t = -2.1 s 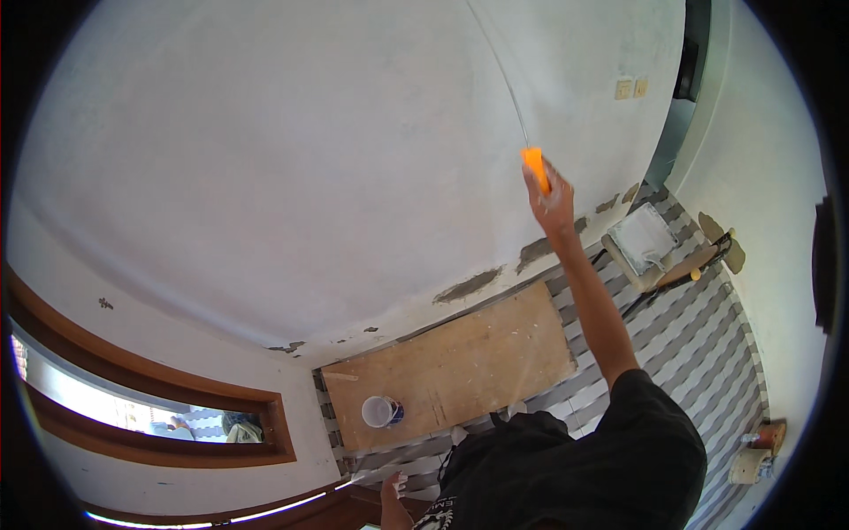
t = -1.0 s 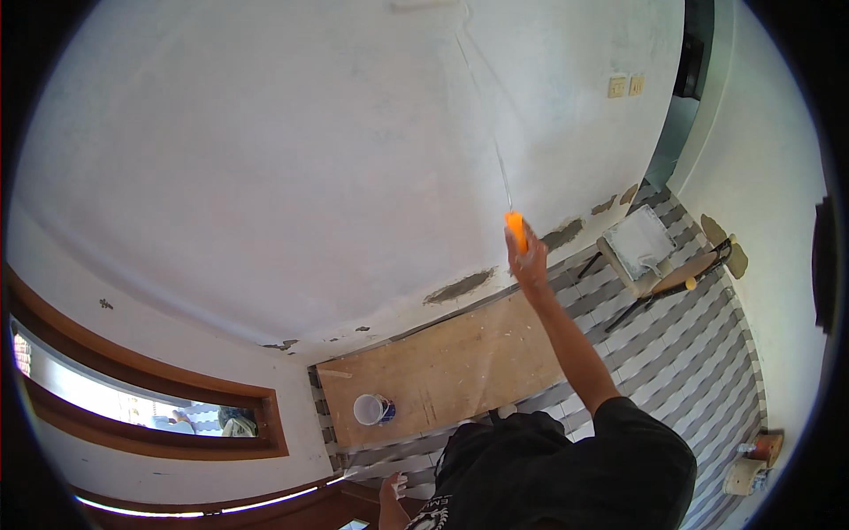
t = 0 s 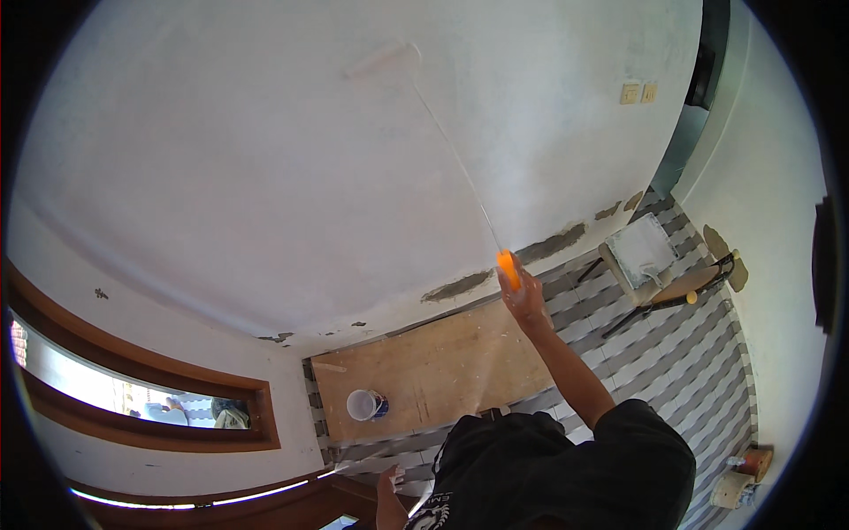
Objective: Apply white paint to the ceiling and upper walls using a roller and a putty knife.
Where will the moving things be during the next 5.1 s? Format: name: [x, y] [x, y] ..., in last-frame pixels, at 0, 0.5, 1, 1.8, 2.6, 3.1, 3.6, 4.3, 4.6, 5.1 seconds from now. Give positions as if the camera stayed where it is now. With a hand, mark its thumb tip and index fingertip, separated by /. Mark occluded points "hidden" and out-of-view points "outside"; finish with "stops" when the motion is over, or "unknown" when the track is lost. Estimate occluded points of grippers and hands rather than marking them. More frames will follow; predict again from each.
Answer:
long paint roller with orange handle: [505, 257] [439, 193] [515, 329] [614, 314] [588, 303] [577, 302] stops
wide grey-green paint brush: [651, 273] [651, 273] [651, 273] [651, 273] [651, 273] [651, 273] [657, 266] [653, 260] [665, 254] [669, 253]
left hand: [398, 464]/[404, 468] [387, 451]/[391, 452] [388, 421]/[389, 428] [550, 335]/[548, 341] [587, 306]/[586, 312] [582, 309]/[572, 309] [581, 303]/[572, 304] [584, 301]/[578, 303] [583, 301]/[576, 303] [580, 303]/[570, 303]
right hand: [501, 271]/[508, 255] [437, 213]/[449, 196] [515, 346]/[525, 332] [608, 317]/[606, 327] [600, 306]/[604, 307] [652, 291]/[644, 304] [665, 267]/[659, 272] [660, 257]/[656, 263] [670, 255]/[667, 260] [673, 252]/[673, 254]

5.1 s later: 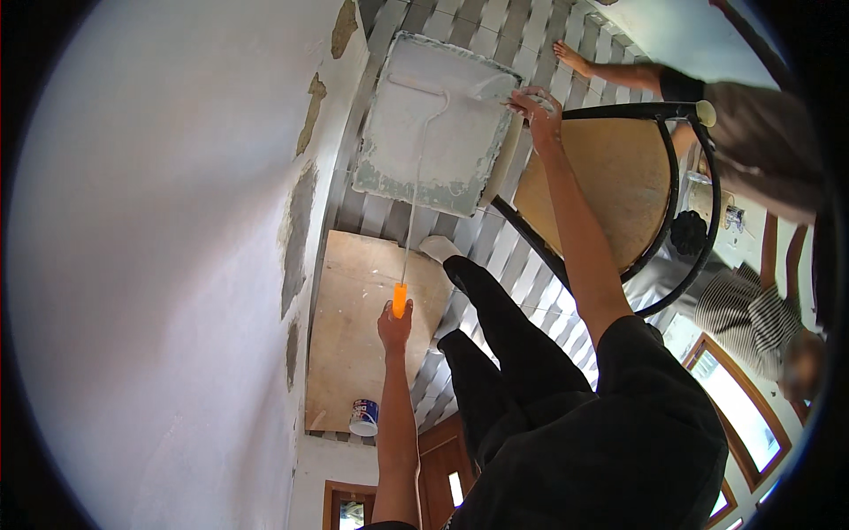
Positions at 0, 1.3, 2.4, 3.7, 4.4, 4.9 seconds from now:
long paint roller with orange handle: [401, 290] [397, 294] hidden hidden [402, 428] [402, 428]
wide grey-green paint brush: [504, 90] [506, 90] [462, 512] hidden hidden hidden
left hand: [410, 301]/[399, 307] [411, 320]/[381, 311] [320, 528]/[336, 527] outside outside/[322, 524] outside/[325, 520]
right hand: [516, 91]/[516, 90] [529, 83]/[528, 85] [514, 502]/[492, 507] unknown

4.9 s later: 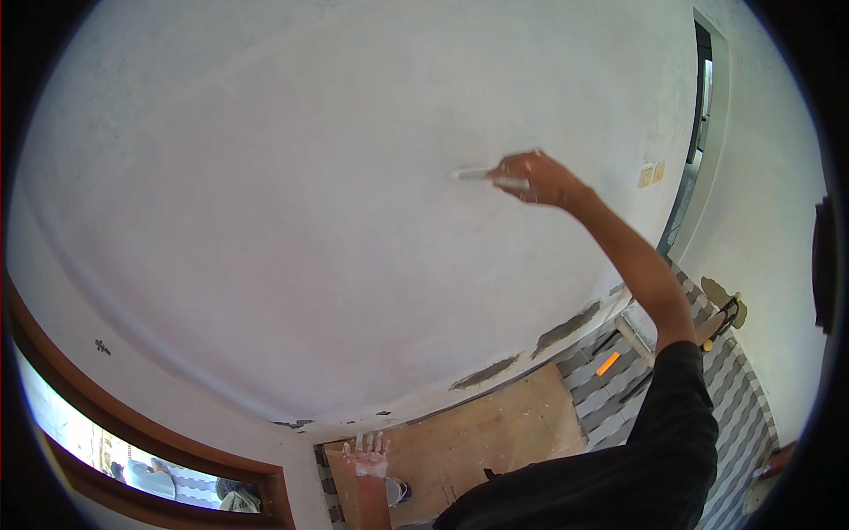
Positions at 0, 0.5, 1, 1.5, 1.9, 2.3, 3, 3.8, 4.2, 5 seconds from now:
wide grey-green paint brush: [483, 176] [440, 17] [459, 165] [436, 45] [439, 114] [415, 90] [479, 178] [466, 186] [459, 161] [463, 166]
left hand: [343, 445]/[358, 432] [342, 446]/[357, 432] [342, 443]/[357, 432] [337, 441]/[353, 429] [336, 449]/[345, 437] [331, 458]/[337, 443] [319, 455]/[334, 444] [318, 460]/[333, 448] [311, 459]/[325, 446] [323, 450]/[338, 441]
right hand: [504, 185]/[489, 174] [448, 33]/[442, 20] [481, 198]/[462, 182] [465, 74]/[446, 55] [480, 143]/[448, 127] [458, 112]/[434, 98] [507, 212]/[485, 194] [491, 218]/[471, 201] [477, 162]/[466, 153] [486, 202]/[469, 186]

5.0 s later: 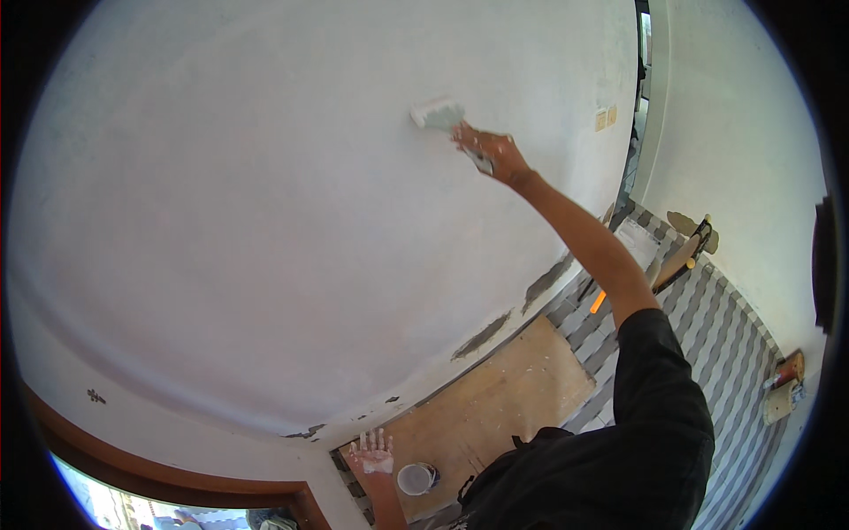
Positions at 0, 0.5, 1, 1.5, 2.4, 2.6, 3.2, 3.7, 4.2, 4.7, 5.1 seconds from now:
wide grey-green paint brush: [446, 121] [529, 282] [654, 264] [650, 246] [653, 257] [649, 268] [654, 258] [630, 250] [543, 291] [468, 105] [471, 81]
left hand: [349, 445]/[362, 432] [373, 429]/[387, 418] [471, 419]/[478, 414] [574, 399]/[577, 399] [575, 392]/[575, 396] [572, 397]/[572, 401] [565, 397]/[566, 395] [566, 276]/[580, 263] [493, 300]/[512, 280] [435, 392]/[448, 369] [414, 444]/[424, 425]
right hand: [471, 151]/[455, 137] [540, 291]/[534, 281] [660, 263]/[660, 265] [650, 247]/[650, 246] [658, 250]/[658, 254] [657, 262]/[656, 266] [663, 263]/[660, 264] [648, 253]/[640, 254] [571, 282]/[562, 288] [491, 110]/[481, 105] [484, 88]/[480, 80]

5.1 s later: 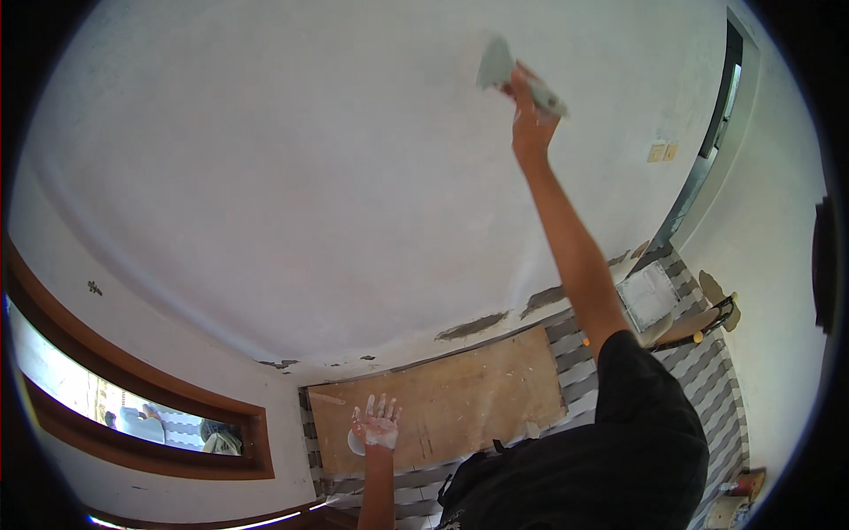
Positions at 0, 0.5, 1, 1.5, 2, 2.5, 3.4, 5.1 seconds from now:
wide grey-green paint brush: [501, 68] [477, 143] [462, 17] [463, 71] [447, 41] [460, 71] [516, 322] [433, 335]
left hand: [356, 409]/[374, 395] [359, 406]/[377, 393] [352, 408]/[369, 394] [354, 408]/[370, 396] [346, 410]/[362, 397] [348, 433]/[364, 419] [374, 503]/[385, 489] [349, 499]/[360, 499]
right hand: [513, 79]/[514, 69] [492, 167]/[477, 154] [471, 24]/[460, 14] [485, 99]/[464, 85] [485, 68]/[457, 48] [473, 100]/[458, 86] [520, 330]/[519, 318] [437, 340]/[439, 338]

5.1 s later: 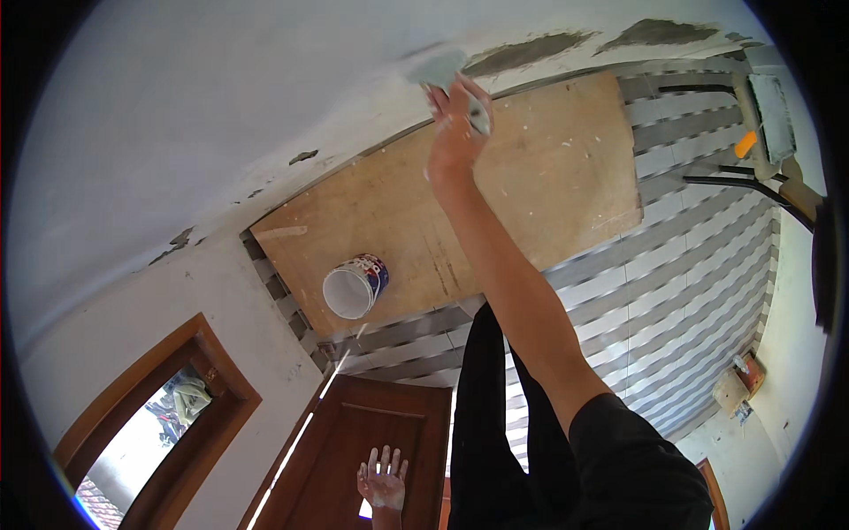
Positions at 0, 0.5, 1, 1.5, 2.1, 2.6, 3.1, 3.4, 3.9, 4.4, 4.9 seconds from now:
wide grey-green paint brush: [444, 73] [435, 79] [541, 177] [562, 197] [542, 209] [487, 149] [500, 72] [538, 67] [557, 88] [599, 22] [613, 57]
small white and blue paint bucket: [356, 286] [356, 286] [356, 286] [356, 286] [356, 286] [334, 296] [357, 290] [355, 289] [396, 254] [464, 200] [470, 201]
left hand: [360, 467]/[375, 450] [354, 457]/[370, 441] [456, 181]/[468, 152] [437, 104]/[462, 78] [402, 282]/[379, 264] [371, 312]/[360, 321] [364, 298]/[371, 307] [362, 300]/[366, 308] [396, 277]/[391, 284] [473, 225]/[455, 231] [484, 229]/[464, 233]
right hand: [460, 85]/[461, 80] [450, 94]/[453, 88] [568, 204]/[563, 195] [589, 223]/[586, 215] [576, 223]/[566, 212] [528, 155]/[519, 152] [524, 76]/[519, 73] [556, 70]/[546, 61] [592, 106]/[580, 97] [623, 21]/[612, 20] [644, 69]/[634, 63]

